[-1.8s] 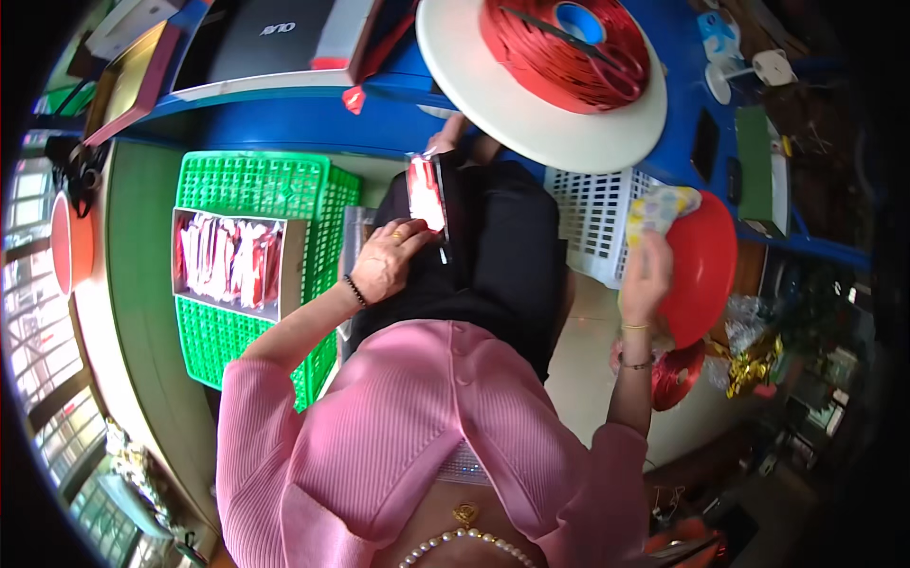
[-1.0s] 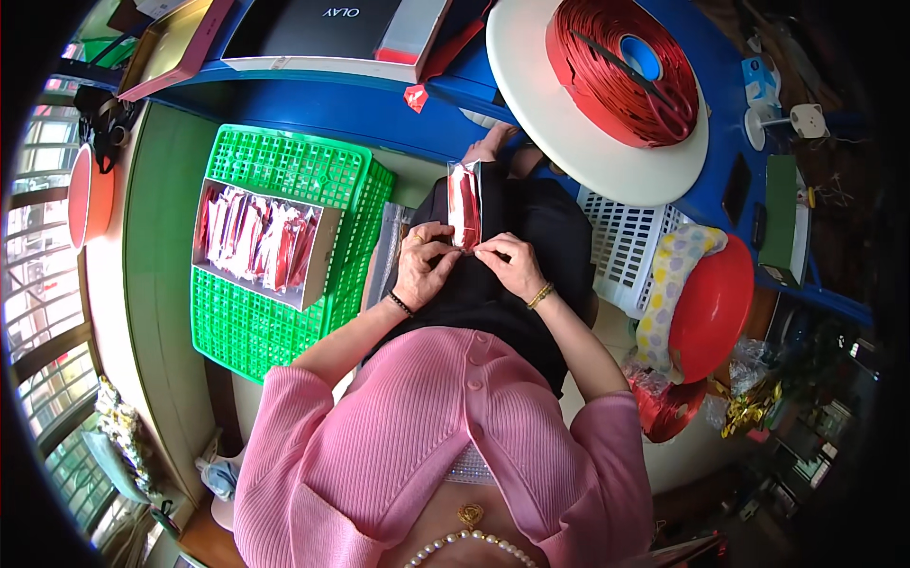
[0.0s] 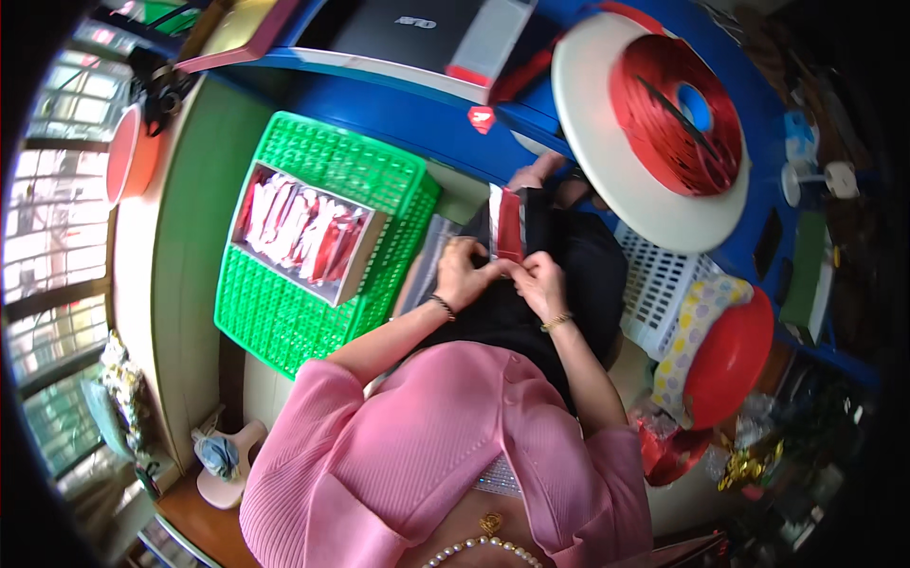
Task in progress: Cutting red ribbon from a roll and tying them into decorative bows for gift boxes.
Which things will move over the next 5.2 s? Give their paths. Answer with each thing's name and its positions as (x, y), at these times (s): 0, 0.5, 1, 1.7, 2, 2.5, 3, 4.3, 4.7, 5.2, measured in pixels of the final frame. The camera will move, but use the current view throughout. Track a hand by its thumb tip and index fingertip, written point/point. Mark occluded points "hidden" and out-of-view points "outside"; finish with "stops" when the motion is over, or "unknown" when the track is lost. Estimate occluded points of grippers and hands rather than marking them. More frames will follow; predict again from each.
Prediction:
clear packet of folded red ribbon: (508, 226) (371, 192) (310, 200) stops
red-handled scissors: (688, 128) (688, 128) (699, 141) (721, 169) (722, 159) (685, 105) (672, 104) (691, 110) (710, 116) (565, 209)
red ribbon roll on white disc: (675, 116) (675, 116) (675, 116) (675, 119) (683, 117) (657, 129) (690, 125) (679, 116) stops
length of red ribbon: hidden hidden hidden (558, 53) (492, 178) (424, 255) (560, 123) (501, 150) (505, 148) (494, 147)
left hand: (500, 263)/(479, 259) (364, 230)/(363, 216) (438, 141)/(439, 116) (552, 58)/(547, 63) (444, 221)/(447, 224) (344, 354)/(341, 339) (567, 138)/(552, 88) (490, 120)/(516, 141) (521, 142)/(510, 143) (513, 138)/(511, 142)
right hand: (510, 265)/(524, 271) (564, 258)/(564, 252) (722, 179)/(730, 160) (712, 207)/(720, 207) (706, 192)/(714, 199) (689, 150)/(707, 141) (680, 150)/(695, 138) (700, 145)/(713, 133) (697, 160)/(708, 159) (569, 234)/(567, 245)

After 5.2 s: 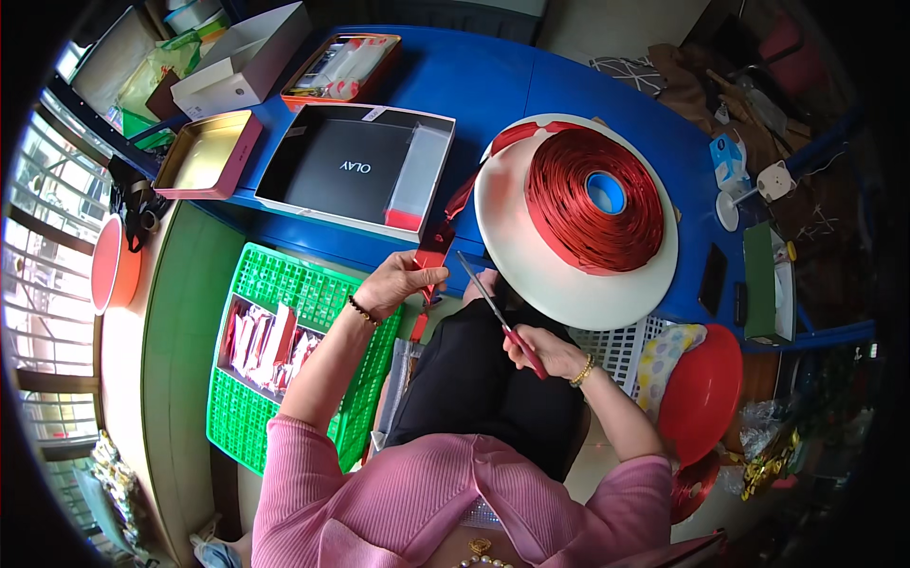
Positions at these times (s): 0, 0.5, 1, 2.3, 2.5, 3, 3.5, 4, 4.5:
red-handled scissors: (500, 318) (486, 311) (515, 266) (623, 207) stops
length of red ribbon: (428, 280) (428, 284) (430, 279) (437, 391) (452, 412) (439, 294) (342, 263) (448, 282) (424, 256)
left hand: (442, 270)/(442, 272) (443, 284)/(444, 294) (440, 274)/(445, 285) (429, 332)/(461, 333) (438, 454)/(470, 340) (471, 306)/(487, 353) (276, 150)/(309, 163) (450, 266)/(473, 270) (429, 227)/(459, 269)
right hand: (510, 337)/(510, 347) (498, 320)/(494, 335) (526, 314)/(543, 304) (451, 406)/(457, 411) (465, 409)/(473, 402) (425, 399)/(441, 325) (444, 364)/(439, 360) (469, 293)/(463, 281) (444, 351)/(446, 262)

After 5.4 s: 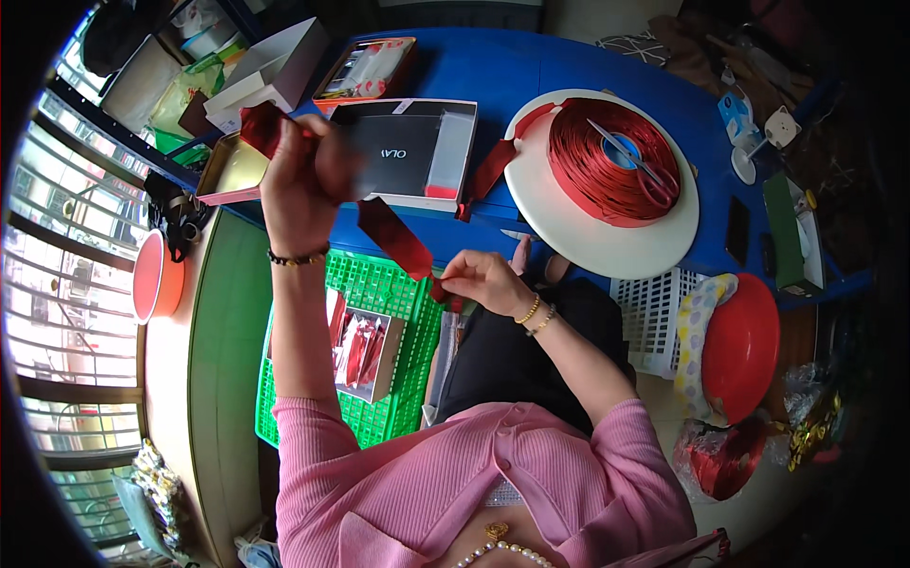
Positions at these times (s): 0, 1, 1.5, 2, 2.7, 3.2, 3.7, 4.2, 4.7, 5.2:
length of red ribbon: (355, 203) (363, 201) (450, 209) (385, 207) (438, 233) (490, 274) (513, 345) (506, 356) (508, 376) (501, 342)
left hand: (282, 123)/(324, 128) (286, 134)/(339, 144) (470, 215)/(476, 204) (329, 155)/(373, 160) (417, 184)/(451, 196) (504, 276)/(506, 283) (524, 347)/(532, 364) (516, 360)/(528, 352) (521, 353)/(530, 361) (505, 337)/(518, 341)
right hand: (446, 285)/(443, 273) (463, 307)/(457, 291) (479, 232)/(465, 179) (478, 293)/(476, 289) (515, 286)/(502, 252) (534, 271)/(531, 238) (514, 322)/(507, 314) (513, 345)/(509, 329) (513, 339)/(508, 325) (525, 330)/(525, 310)

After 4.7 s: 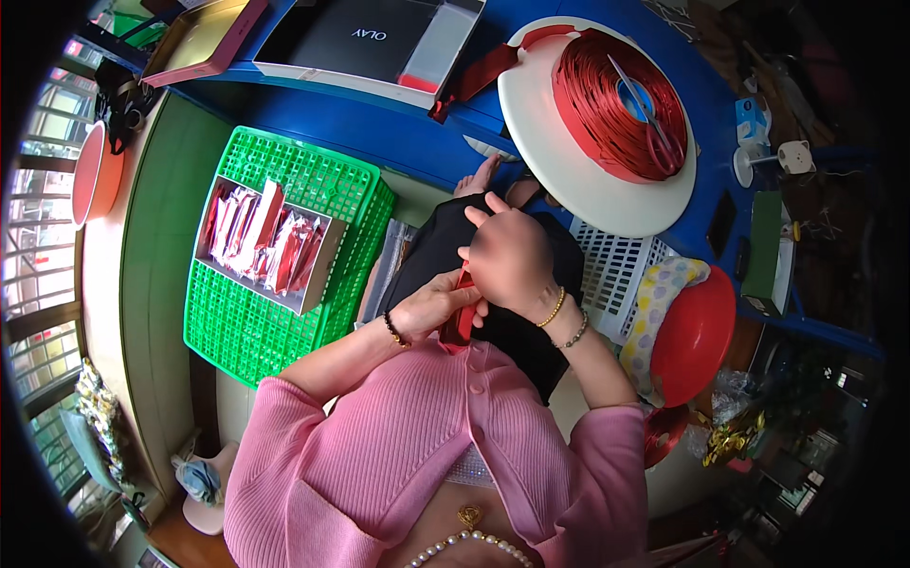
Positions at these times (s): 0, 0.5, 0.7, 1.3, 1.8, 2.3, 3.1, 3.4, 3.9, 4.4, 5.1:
length of red ribbon: (459, 307) (459, 266) (467, 261) (457, 268) (454, 287) (457, 301) (452, 261) (461, 235) (447, 267) (464, 280) (457, 298)
left hand: (479, 283)/(486, 294) (463, 261)/(477, 268) (470, 260)/(485, 266) (466, 251)/(470, 224) (469, 277)/(477, 245) (471, 293)/(482, 290) (458, 246)/(470, 236) (460, 234)/(459, 213) (459, 266)/(457, 210) (474, 260)/(481, 262) (470, 277)/(478, 280)
right hand: (474, 266)/(471, 248) (490, 259)/(497, 237) (481, 254)/(488, 235) (477, 261)/(479, 257) (478, 281)/(481, 276) (476, 269)/(481, 263) (449, 265)/(475, 225) (455, 224)/(482, 209) (480, 234)/(485, 223) (476, 257)/(480, 243) (475, 263)/(468, 246)

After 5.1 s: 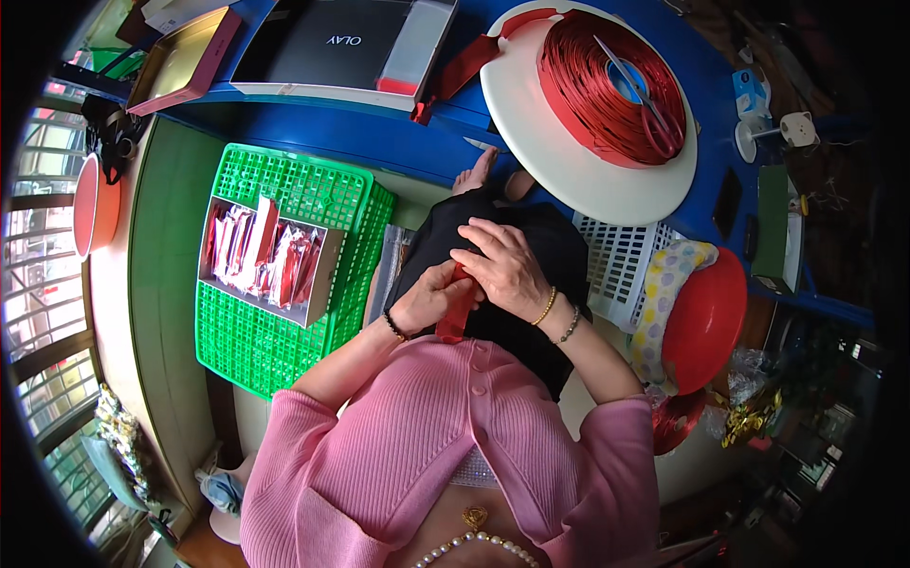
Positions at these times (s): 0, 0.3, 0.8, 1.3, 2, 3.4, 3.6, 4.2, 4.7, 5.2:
length of red ribbon: (456, 302) (457, 302) (446, 248) (445, 255) (460, 286) (463, 294) (448, 261) (455, 257) (452, 262) (445, 242)
left hand: (468, 279)/(477, 281) (467, 280)/(477, 284) (436, 229)/(444, 226) (433, 236)/(441, 221) (458, 262)/(468, 250) (472, 280)/(485, 266) (447, 244)/(457, 236) (440, 234)/(457, 225) (429, 220)/(445, 217) (424, 211)/(437, 208)
right hand: (472, 266)/(462, 249) (466, 272)/(452, 257) (443, 275)/(461, 249) (460, 273)/(456, 285) (465, 255)/(467, 235) (456, 271)/(450, 239) (474, 261)/(488, 232) (469, 262)/(464, 277) (466, 268)/(461, 281) (446, 264)/(458, 253)

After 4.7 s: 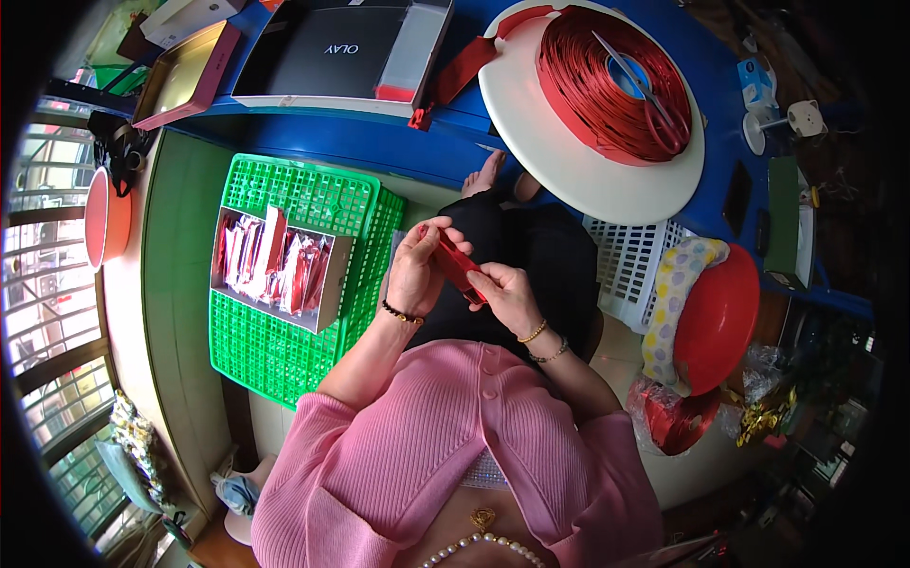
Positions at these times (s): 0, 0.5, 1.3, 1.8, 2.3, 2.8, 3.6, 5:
length of red ribbon: (456, 266) (450, 246) (487, 212) (490, 220) (523, 208) (494, 209) (491, 202) (461, 231)
small clear plastic bag: hidden hidden hidden (394, 71) (394, 92) (440, 145) (466, 161) (451, 215)
left hand: (432, 224)/(448, 221) (428, 215)/(441, 211) (387, 71)/(379, 69) (378, 63)/(366, 66) (376, 100)/(385, 106) (426, 150)/(424, 163) (477, 206)/(473, 204) (445, 189)/(466, 197)
right hand: (471, 271)/(467, 284) (451, 267)/(463, 256) (491, 233)/(500, 232) (496, 243)/(505, 242) (524, 230)/(535, 226) (513, 236)/(522, 232) (503, 233)/(510, 232) (484, 261)/(481, 248)

